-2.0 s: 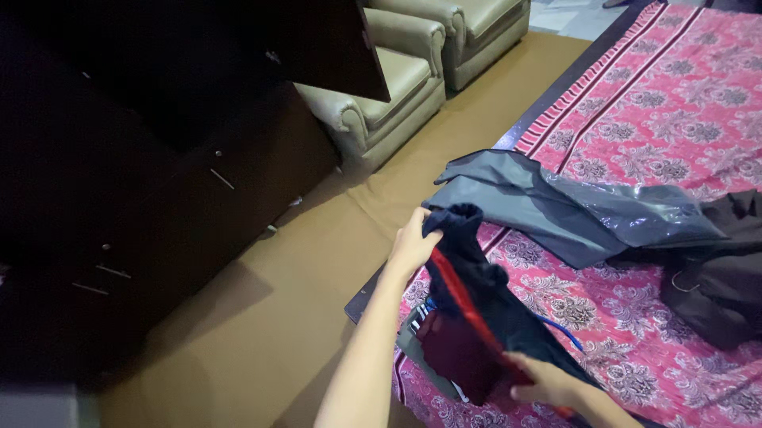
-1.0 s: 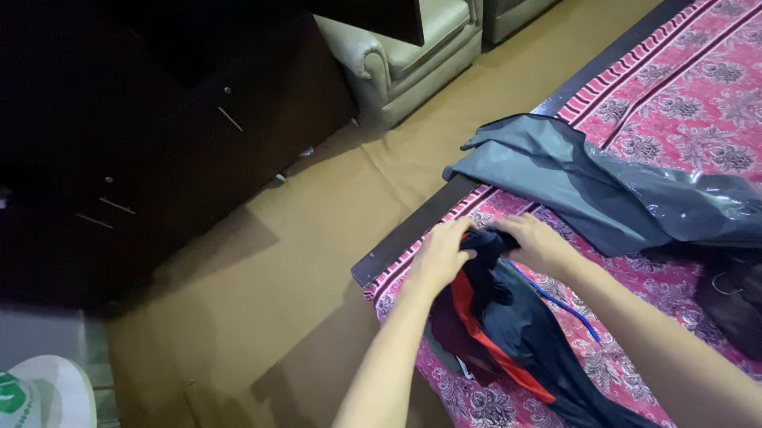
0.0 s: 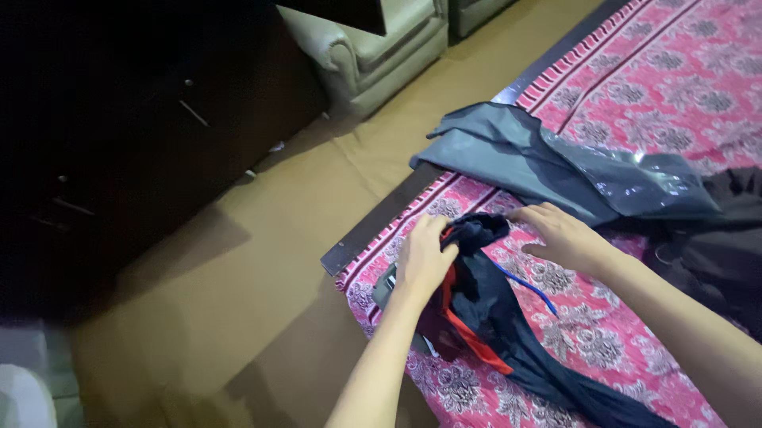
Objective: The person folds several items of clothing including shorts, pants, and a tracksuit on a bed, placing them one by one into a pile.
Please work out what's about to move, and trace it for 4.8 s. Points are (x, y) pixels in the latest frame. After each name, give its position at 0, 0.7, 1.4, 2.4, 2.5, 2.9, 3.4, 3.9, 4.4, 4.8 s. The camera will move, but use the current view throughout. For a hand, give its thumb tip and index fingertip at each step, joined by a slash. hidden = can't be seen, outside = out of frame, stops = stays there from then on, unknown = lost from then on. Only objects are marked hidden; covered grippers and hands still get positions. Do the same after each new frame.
navy track pants with red stripe: (502, 331) (525, 343) (549, 354) (540, 357) (546, 363) (546, 362) (562, 362) (542, 367) (562, 368) (566, 376)
left hand: (456, 246)/(448, 221) (520, 291)/(513, 263) (536, 288)/(523, 269) (551, 298)/(541, 275) (556, 305)/(546, 283) (549, 311)/(537, 293) (548, 309)/(533, 293) (546, 301)/(529, 287) (552, 298)/(533, 286) (556, 305)/(539, 294)
right hand: (524, 253)/(507, 215) (542, 289)/(534, 247) (624, 396)/(625, 388) (652, 404)/(662, 386) (657, 427)/(661, 395) (699, 416)/(702, 405) outside outside outside outside

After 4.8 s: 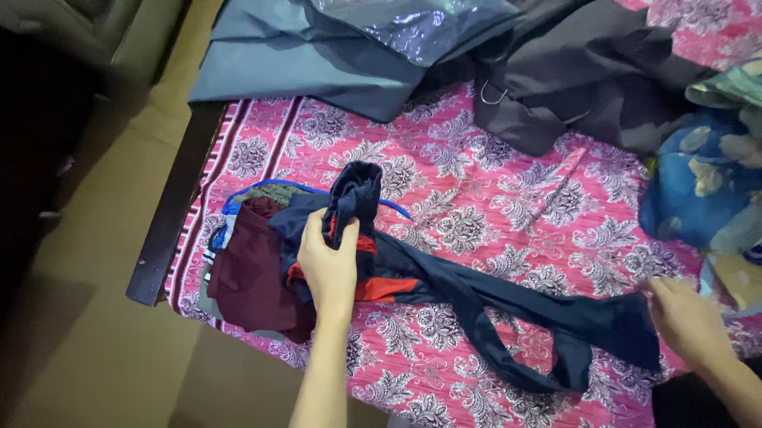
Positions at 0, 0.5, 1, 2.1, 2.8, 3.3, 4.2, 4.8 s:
navy track pants with red stripe: (426, 273) (428, 263) (425, 260) (430, 261) (439, 256) (442, 261) stops
left hand: (353, 218)/(335, 214) (349, 218)/(331, 213) (343, 220)/(323, 213) (338, 223)/(317, 218) (339, 222)/(317, 217) (339, 223)/(317, 219) (345, 225)/(324, 221) (353, 229)/(332, 225)
right hand: (647, 302)/(643, 293) (675, 252)/(687, 257) (572, 272)/(561, 264) (593, 316)/(592, 296) (638, 300)/(653, 276) (691, 266)/(683, 277) (646, 298)/(653, 290) (605, 344)/(604, 334)

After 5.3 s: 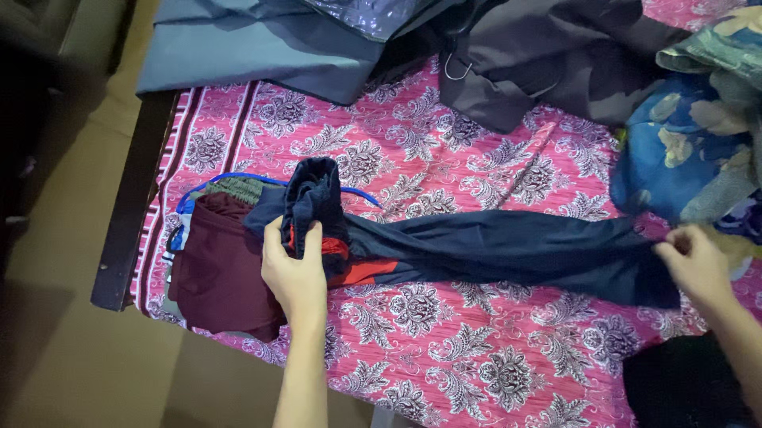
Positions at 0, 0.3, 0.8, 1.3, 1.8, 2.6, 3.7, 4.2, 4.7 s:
navy track pants with red stripe: (423, 246) (417, 245) (418, 249) (435, 256) (416, 253) (430, 257) (428, 250) (422, 261) (381, 284)
left hand: (314, 223)/(292, 220) (315, 224)/(292, 221) (316, 223)/(294, 220) (284, 223)/(262, 221) (184, 240)/(156, 229) (315, 260)/(288, 236) (346, 275)/(346, 268) (344, 265)/(319, 264) (324, 288)/(307, 278)
right hand: (652, 250)/(662, 246) (651, 212)/(664, 214) (619, 247)/(636, 244) (701, 299)/(712, 296) (601, 262)/(622, 240) (377, 225)/(360, 241) (351, 282)/(345, 237) (446, 276)/(468, 245) (385, 290)/(402, 264)

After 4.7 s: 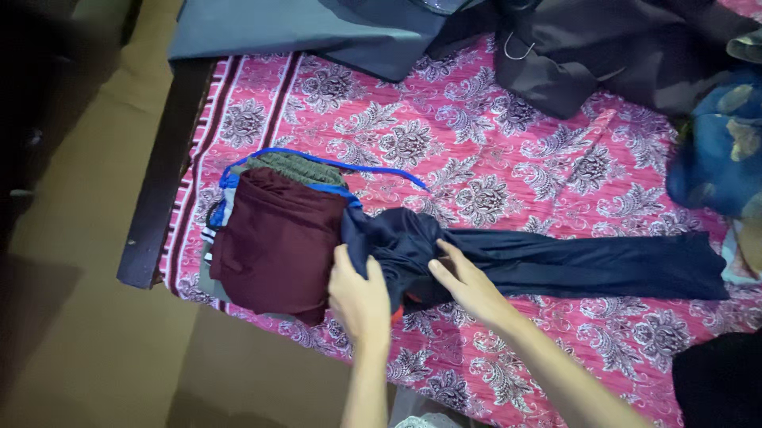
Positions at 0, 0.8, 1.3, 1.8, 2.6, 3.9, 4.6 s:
navy track pants with red stripe: (429, 256) (532, 249) (555, 249) (527, 258) (460, 271) (562, 275) (555, 274)
left hand: (372, 258)/(352, 248) (486, 275)/(448, 263) (504, 299)/(467, 287) (464, 286)/(448, 291) (420, 277)/(387, 260) (529, 314)/(498, 309) (524, 330)/(506, 328)
right hand: (432, 263)/(444, 238) (571, 271)/(587, 280) (481, 247)/(481, 224) (533, 185)/(537, 169) (563, 260)/(565, 249) (562, 251)/(564, 237) (510, 226)/(517, 219)

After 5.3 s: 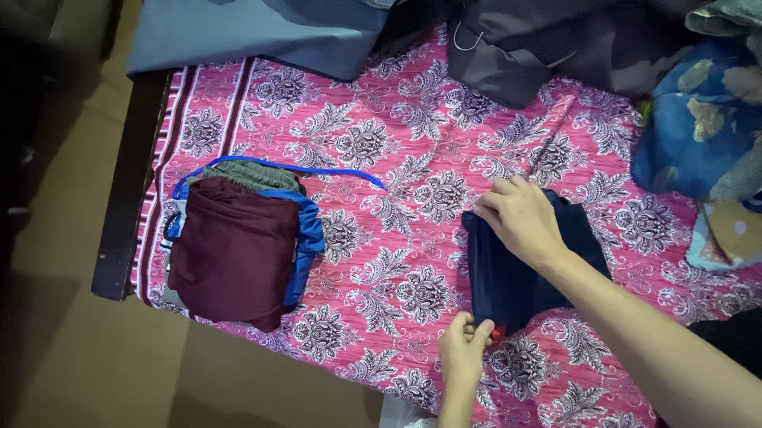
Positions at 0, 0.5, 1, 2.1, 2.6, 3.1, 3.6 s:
navy track pants with red stripe: (522, 271) (517, 265) (522, 260) (250, 224) (203, 239) (174, 231) (191, 247)
left hand: (491, 322)/(479, 326) (485, 305)/(470, 296) (488, 287)/(455, 284) (238, 270)/(197, 273) (215, 283)/(199, 303) (234, 261)/(192, 248) (320, 262)/(289, 229)
right hand: (477, 213)/(484, 208) (466, 209)/(470, 196) (535, 224)/(548, 201) (284, 193)/(295, 160) (259, 211)/(235, 167) (253, 235)/(214, 199) (451, 266)/(451, 218)

